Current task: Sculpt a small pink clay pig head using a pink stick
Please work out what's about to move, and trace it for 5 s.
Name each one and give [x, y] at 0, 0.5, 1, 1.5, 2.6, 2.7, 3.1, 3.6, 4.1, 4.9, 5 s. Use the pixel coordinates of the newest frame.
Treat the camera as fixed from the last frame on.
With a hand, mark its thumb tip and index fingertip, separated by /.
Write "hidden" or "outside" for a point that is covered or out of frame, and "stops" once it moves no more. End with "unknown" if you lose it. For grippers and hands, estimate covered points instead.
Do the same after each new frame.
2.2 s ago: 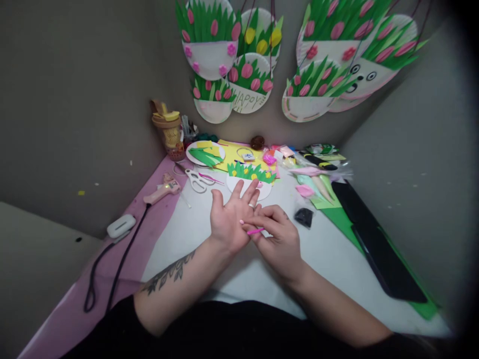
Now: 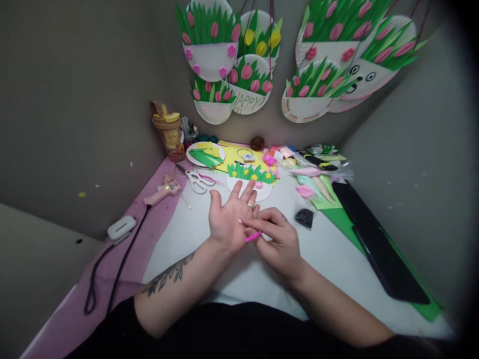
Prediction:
pink sculpting stick: [254, 236] [258, 232] [255, 233] [262, 224] [262, 227] [262, 232] [249, 248] [267, 229] [277, 201] [284, 196] [286, 195]
tiny pale pink clay piece: [239, 220] [240, 222] [241, 222] [243, 222] [242, 221] [241, 219] [242, 218] [245, 218] [262, 203] [269, 205] [270, 205]
left hand: [211, 188]/[242, 177] [211, 186]/[243, 176] [212, 187]/[244, 177] [213, 186]/[245, 178] [215, 186]/[248, 179] [212, 186]/[247, 174] [210, 187]/[247, 172] [212, 186]/[247, 175] [232, 189]/[248, 188] [264, 205]/[276, 218] [265, 205]/[277, 217]
right hand: [253, 227]/[239, 220] [249, 226]/[240, 220] [251, 227]/[241, 219] [250, 224]/[243, 219] [252, 224]/[245, 219] [251, 226]/[246, 222] [252, 237]/[248, 220] [254, 225]/[248, 217] [263, 204]/[262, 203] [273, 202]/[269, 207] [274, 202]/[271, 206]

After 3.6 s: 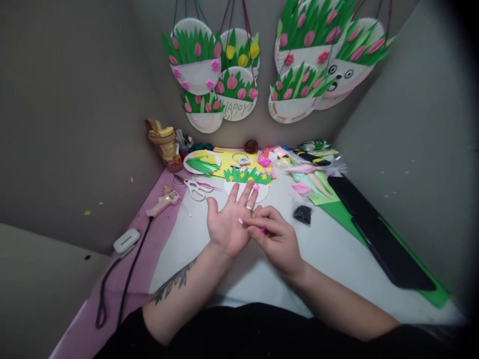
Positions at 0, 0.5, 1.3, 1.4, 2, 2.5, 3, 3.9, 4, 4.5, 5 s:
pink sculpting stick: [261, 229] [271, 202] [277, 196] [279, 195] [273, 202] [271, 210] [270, 208] [276, 206] stops
tiny pale pink clay piece: [240, 220] [257, 205] [264, 206] [264, 206] [263, 208] [264, 209] [263, 209] [266, 207] stops
left hand: [208, 193]/[240, 180] [227, 194]/[243, 192] [260, 206]/[271, 218] [260, 206]/[271, 217] [266, 209]/[267, 215] [266, 209]/[268, 213] [267, 208]/[264, 214] [255, 197]/[263, 204] [254, 196]/[264, 204] [257, 198]/[266, 205] [257, 200]/[268, 204]
right hand: [249, 227]/[243, 219] [257, 205]/[257, 205] [267, 203]/[265, 208] [268, 203]/[266, 207] [265, 207]/[264, 210] [267, 210]/[262, 208] [265, 209]/[264, 208] [268, 207]/[268, 205] stops

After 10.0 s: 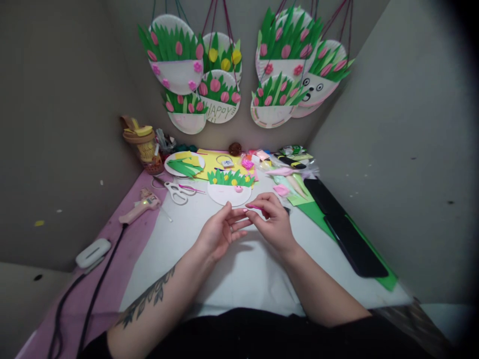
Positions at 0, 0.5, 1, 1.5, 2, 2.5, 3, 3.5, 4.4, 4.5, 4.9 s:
left hand: [231, 204]/[246, 211] [234, 202]/[249, 211] [232, 204]/[249, 212] [232, 205]/[247, 212] [231, 205]/[245, 212] [248, 217]/[251, 214] [244, 213]/[248, 215] [245, 213]/[248, 215] [236, 206]/[248, 213] stops

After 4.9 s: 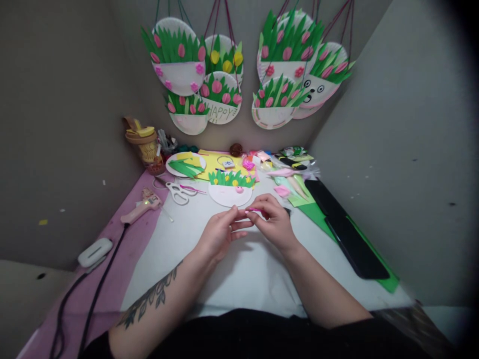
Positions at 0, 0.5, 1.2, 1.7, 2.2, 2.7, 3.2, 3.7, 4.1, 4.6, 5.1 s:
pink sculpting stick: [255, 210] [298, 186] [298, 185] [295, 189] [282, 205] [278, 211] [274, 213] [273, 215] [285, 224] [285, 222] [283, 220]
pink clay pig head: [239, 189] [239, 189] [240, 187] [247, 183] [266, 196] [269, 199] [268, 199] [266, 199] [269, 192] stops
tiny pale pink clay piece: [247, 212] [282, 189] [283, 187] [280, 190] [269, 199] hidden hidden hidden [274, 202] stops
left hand: [240, 206]/[251, 213] [239, 192]/[238, 175] [241, 188]/[242, 169] [246, 186]/[249, 162] [265, 201]/[271, 165] [261, 201]/[272, 159] [262, 200]/[273, 159] [262, 198]/[269, 158] [266, 197]/[266, 151] [266, 198]/[268, 152] [267, 199]/[270, 153]
right hand: [249, 212]/[246, 211] [283, 190]/[284, 190] [284, 190]/[284, 188] [280, 190]/[280, 190] [271, 203]/[269, 199] [271, 204]/[269, 199] [271, 204]/[268, 199] [271, 204]/[267, 198] [277, 205]/[277, 200] [276, 204]/[277, 197] [275, 203]/[276, 196]

